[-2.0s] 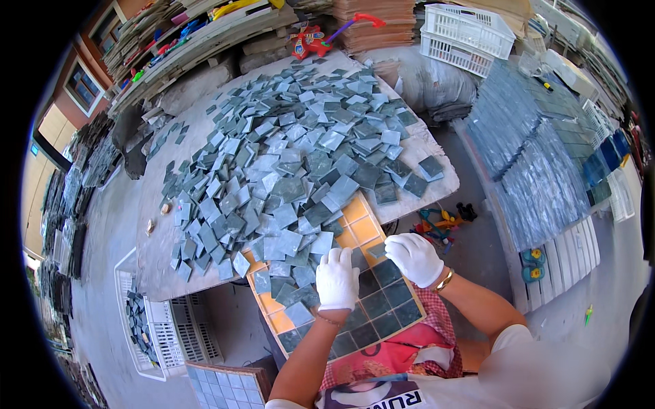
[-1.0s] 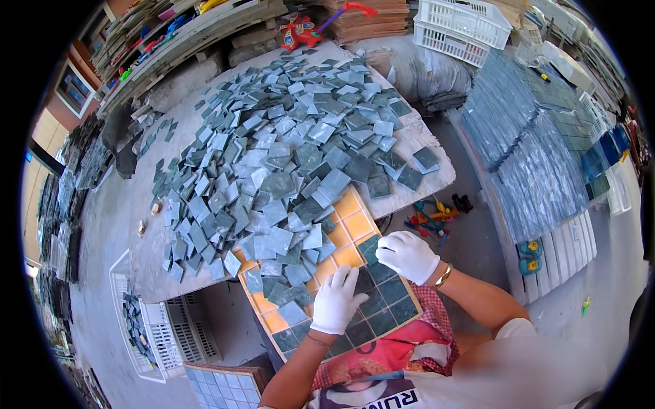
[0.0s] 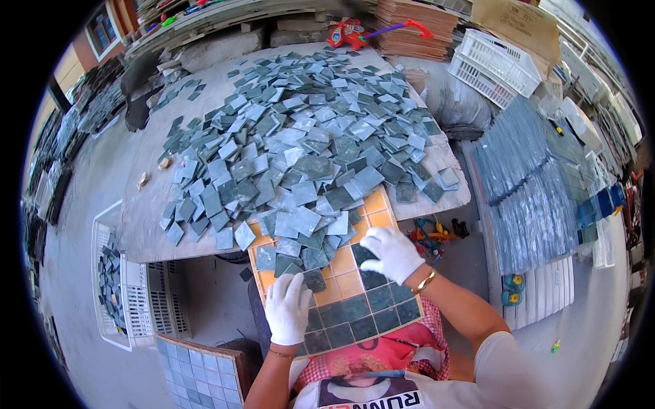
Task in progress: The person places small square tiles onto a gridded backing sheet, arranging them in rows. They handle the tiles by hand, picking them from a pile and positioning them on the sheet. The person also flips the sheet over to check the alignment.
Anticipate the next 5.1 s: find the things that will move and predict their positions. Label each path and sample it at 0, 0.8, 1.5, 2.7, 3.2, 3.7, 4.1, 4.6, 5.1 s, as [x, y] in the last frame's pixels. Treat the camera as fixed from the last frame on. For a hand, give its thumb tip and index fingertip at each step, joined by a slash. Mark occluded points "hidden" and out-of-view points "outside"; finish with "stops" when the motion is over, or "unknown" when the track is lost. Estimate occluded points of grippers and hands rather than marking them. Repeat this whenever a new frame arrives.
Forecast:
left hand: [308, 293]/[299, 276] [338, 295]/[325, 271] [134, 279]/[130, 268] [337, 289]/[338, 278] [321, 293]/[314, 268] [352, 331]/[346, 306] [345, 316]/[341, 300] [312, 313]/[307, 304] [308, 309]/[301, 298]
right hand: [364, 268]/[363, 243] [365, 256]/[368, 245] [347, 234]/[345, 221] [366, 268]/[361, 246] [357, 291]/[354, 276] [357, 294]/[360, 282] [331, 280]/[321, 264] [339, 298]/[332, 278] [335, 297]/[331, 291]

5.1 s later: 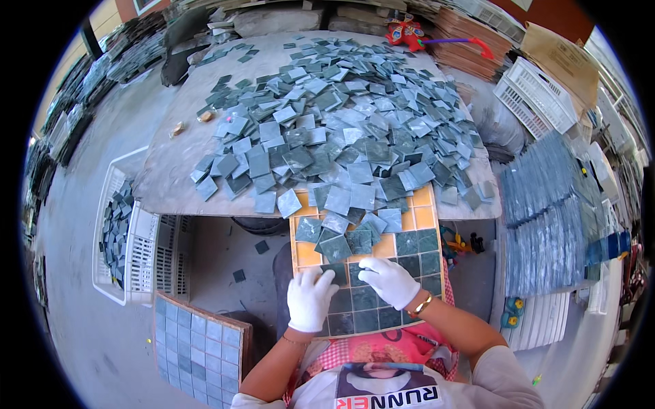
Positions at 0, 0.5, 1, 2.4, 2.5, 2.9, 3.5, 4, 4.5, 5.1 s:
small green square tile: hidden hidden hidden [362, 240] [372, 227] [359, 239] [338, 259] [336, 251] stops
small green square tile: hidden hidden hidden hidden hidden hidden hidden hidden [367, 236] [381, 247]
left hand: [335, 290]/[332, 277] [333, 290]/[332, 268] [341, 309]/[347, 289] [329, 262]/[311, 227] [335, 259]/[317, 223] [330, 238]/[324, 204] [319, 240]/[309, 211] [319, 267]/[297, 237] [344, 275]/[337, 244] [352, 265]/[350, 240]
right hand: [365, 282]/[362, 275] [353, 259]/[349, 233] [337, 273]/[334, 240] [358, 251]/[369, 217] [368, 239]/[380, 209] [365, 215]/[372, 204] [345, 275]/[346, 265] [334, 239]/[342, 220] [367, 223]/[366, 217] [382, 263]/[381, 237]

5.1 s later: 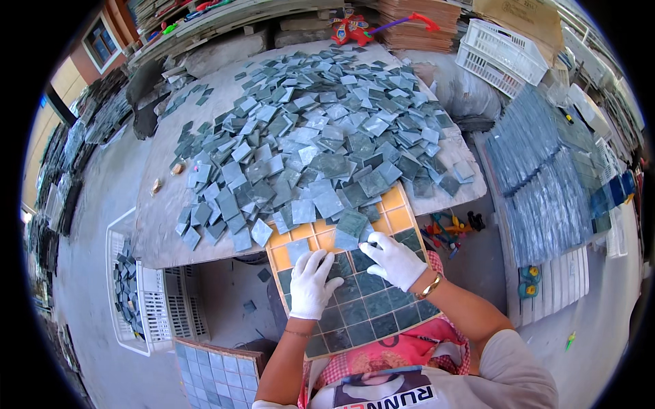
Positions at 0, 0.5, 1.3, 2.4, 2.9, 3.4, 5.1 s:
small blue-green square tile: hidden hidden hidden [366, 222] [405, 221] [398, 220] [402, 215]
left hand: [340, 280]/[331, 257] [347, 271]/[335, 249] [315, 235]/[309, 224] [364, 277]/[357, 248] [374, 302]/[362, 277] [375, 293]/[360, 268] [336, 181]/[335, 180]
right hand: [369, 272]/[362, 247] [391, 227]/[389, 211] [356, 243]/[361, 213] [370, 233]/[369, 206] [406, 218]/[401, 209] [401, 229]/[398, 218] [376, 245]/[378, 236]

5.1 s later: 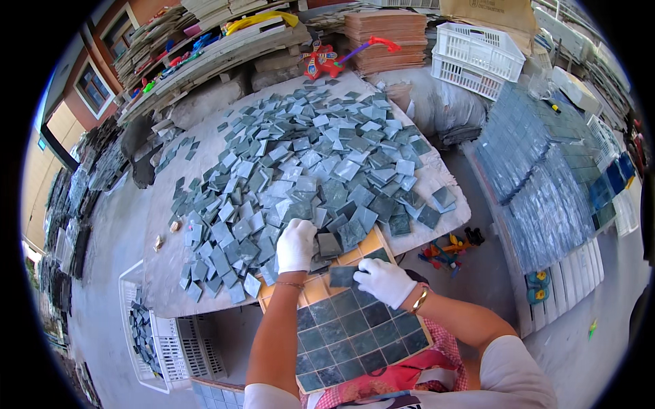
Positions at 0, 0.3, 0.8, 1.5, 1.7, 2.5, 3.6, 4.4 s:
small green square tile: [343, 276] [357, 271] stops
small green square tile: hidden hidden hidden [372, 225] [370, 230] [372, 237] hidden [349, 245]
small grey-green square tile: hidden hidden hidden hidden hidden hidden [274, 257] [323, 301]
left hand: [315, 230]/[315, 229] [338, 274]/[339, 251] [306, 214]/[300, 191] [323, 271]/[316, 248] [328, 269]/[316, 251] [345, 285]/[335, 265] [283, 262]/[265, 251] [315, 308]/[326, 297]
right hand: [362, 286]/[362, 277] [358, 252]/[353, 230] [344, 189]/[340, 167] [370, 218]/[366, 215] [370, 222]/[367, 218] [325, 251]/[322, 238] [308, 251]/[299, 229] [355, 242]/[354, 233]

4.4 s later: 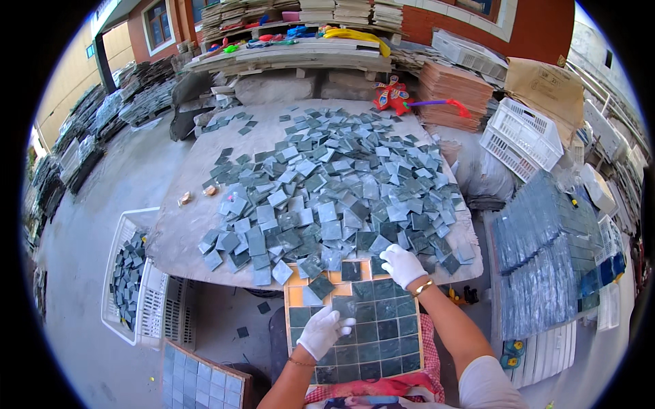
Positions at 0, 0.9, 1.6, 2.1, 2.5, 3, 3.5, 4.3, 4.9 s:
small green square tile: [381, 266] [380, 268] [392, 266] [401, 265] stops
small grey-green square tile: [344, 308] [314, 328] [328, 334] [334, 333] [329, 332] [301, 299] hidden hidden [298, 292]
small dark green square tile: [321, 286] [321, 286] [321, 286] [321, 286] [323, 286] [351, 301] [367, 290] stops
small blue-grey square tile: [311, 297] [311, 297] [311, 297] [311, 297] [311, 297] [311, 297] [316, 291] [317, 295] [323, 292]
left hand: [336, 312]/[346, 305] [302, 334]/[317, 326] [316, 338]/[325, 331] [322, 337]/[333, 332] [318, 336]/[323, 326] [291, 298]/[295, 288] [319, 302]/[311, 280] [310, 296]/[319, 299] [293, 306]/[285, 288]
right hand: [382, 266]/[383, 258] [377, 281]/[381, 259] [363, 275]/[364, 253] [371, 272]/[364, 259] [322, 296]/[331, 276] [359, 310]/[349, 289] [324, 273]/[312, 256] [334, 304]/[322, 279] [327, 294]/[328, 284]

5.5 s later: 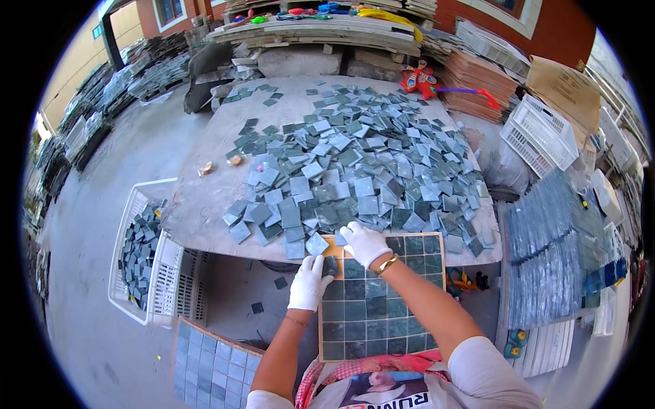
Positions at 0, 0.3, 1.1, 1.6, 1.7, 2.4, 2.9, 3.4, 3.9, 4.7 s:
small grey-green square tile: [329, 266] [329, 266] [311, 262] [306, 241] [313, 257] [331, 267] hidden hidden hidden hidden
small green square tile: [343, 237] [345, 238] [332, 260] [332, 247] stops
small green square tile: hidden hidden hidden hidden hidden [367, 231] [366, 235] [353, 246] stops
left hand: [330, 278]/[321, 257] [332, 277]/[324, 255] [315, 271]/[302, 254] [308, 249]/[297, 234] [316, 268]/[307, 250] [331, 280]/[327, 257] [352, 272]/[336, 244] [356, 281]/[346, 251] [374, 265]/[371, 238] [367, 290]/[348, 262]
right hand: [346, 247]/[345, 230] [347, 233]/[344, 227] [329, 257]/[334, 242] [333, 259]/[335, 230] [334, 258]/[336, 229] [375, 247]/[380, 230] [371, 229]/[366, 227] [360, 248]/[352, 237] [378, 265]/[381, 266] [376, 270]/[378, 260]

